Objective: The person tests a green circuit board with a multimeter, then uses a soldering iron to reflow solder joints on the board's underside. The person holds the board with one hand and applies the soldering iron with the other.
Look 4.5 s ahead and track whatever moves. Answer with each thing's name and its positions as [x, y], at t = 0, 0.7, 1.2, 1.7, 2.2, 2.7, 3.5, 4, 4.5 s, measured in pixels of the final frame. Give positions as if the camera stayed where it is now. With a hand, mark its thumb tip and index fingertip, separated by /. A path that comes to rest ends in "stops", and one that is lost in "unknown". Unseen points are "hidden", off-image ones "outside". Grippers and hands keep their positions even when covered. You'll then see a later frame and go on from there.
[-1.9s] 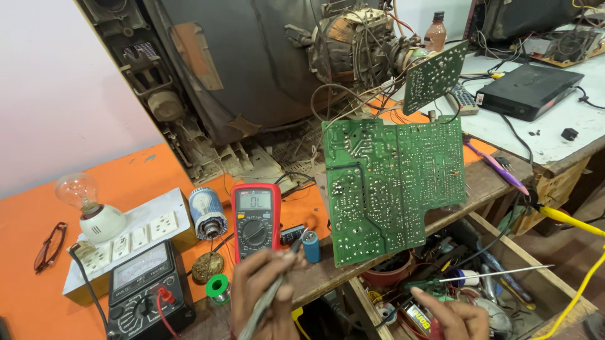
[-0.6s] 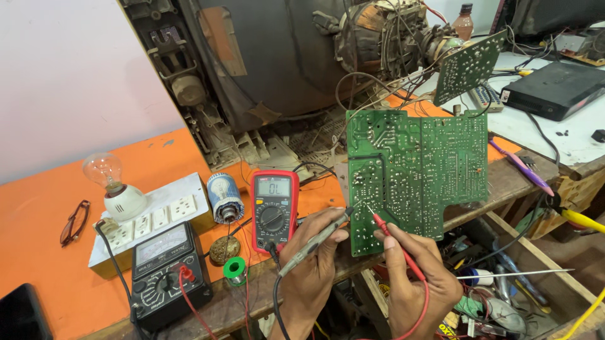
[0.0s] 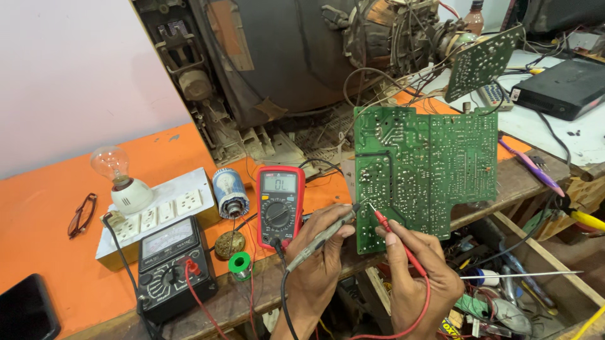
right hand: [391, 237]/[394, 221] [392, 234]/[394, 219] [394, 235]/[397, 218] [392, 235]/[395, 219] [391, 233]/[394, 217] [393, 232]/[395, 217] [395, 230]/[397, 215] [395, 228]/[396, 214] [396, 226]/[395, 211]

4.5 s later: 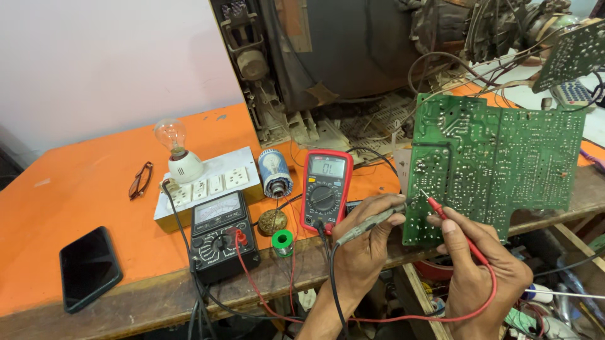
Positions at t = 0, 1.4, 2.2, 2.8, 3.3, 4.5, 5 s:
gray multimeter probe: [370, 224] [370, 223] [369, 223] [368, 221] [369, 220] [368, 220] [365, 236]
red multimeter probe: [456, 227] [457, 226] [456, 227] [455, 227] [455, 227] [458, 231] [462, 249]
right hand: [448, 221]/[449, 206] [449, 222]/[451, 207] [448, 222]/[450, 207] [448, 223]/[450, 207] [449, 223]/[451, 208] [451, 228]/[452, 212] [453, 245]/[459, 228]

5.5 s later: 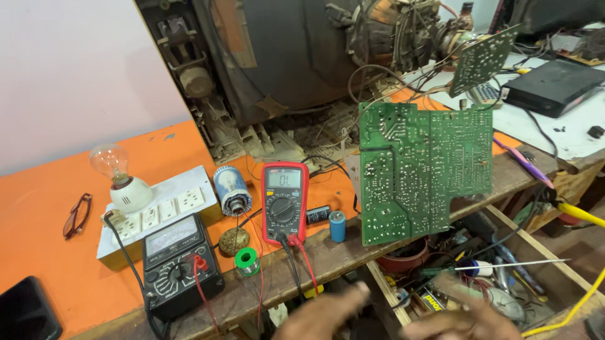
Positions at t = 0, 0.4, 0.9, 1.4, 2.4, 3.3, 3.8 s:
yellow soldering iron: [571, 210] [571, 210] [571, 210] [578, 211] outside [489, 257] [487, 253]
left hand: [354, 317]/[362, 296] [340, 228]/[340, 198] [335, 210]/[334, 181] [342, 193]/[330, 176] [354, 188]/[366, 183] stops

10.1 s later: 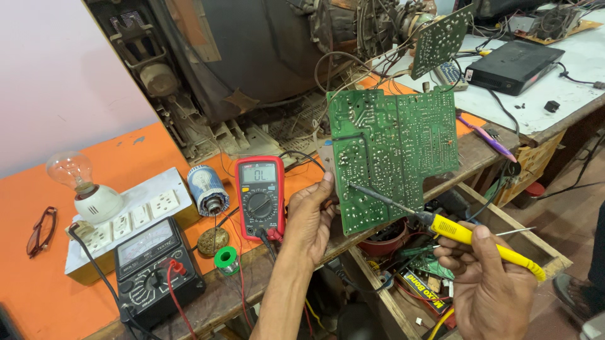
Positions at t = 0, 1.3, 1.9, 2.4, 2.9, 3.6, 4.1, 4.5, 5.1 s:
right hand: [484, 231]/[464, 226] [486, 231]/[465, 224] [478, 235]/[459, 231] [470, 238]/[456, 238] [472, 241]/[461, 236] [474, 238]/[463, 234] stops

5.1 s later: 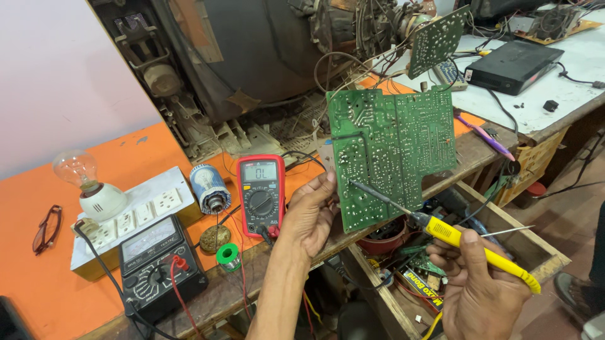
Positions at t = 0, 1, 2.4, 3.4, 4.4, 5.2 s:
green main circuit board: [391, 155] [392, 153] [392, 151] [391, 152] [391, 151] [438, 152]
yellow soldering iron: [445, 231] [443, 229] [454, 230] [450, 231] [455, 234] [523, 226]
left hand: [331, 174]/[342, 176] [333, 180]/[336, 167] [331, 178]/[331, 167] [333, 176]/[340, 178] [332, 176]/[341, 176] [390, 184]/[396, 177]
right hand: [473, 235]/[461, 232] [471, 233]/[460, 228] [480, 234]/[469, 232] [478, 234]/[465, 233] [485, 239]/[472, 238] [461, 247]/[497, 249]

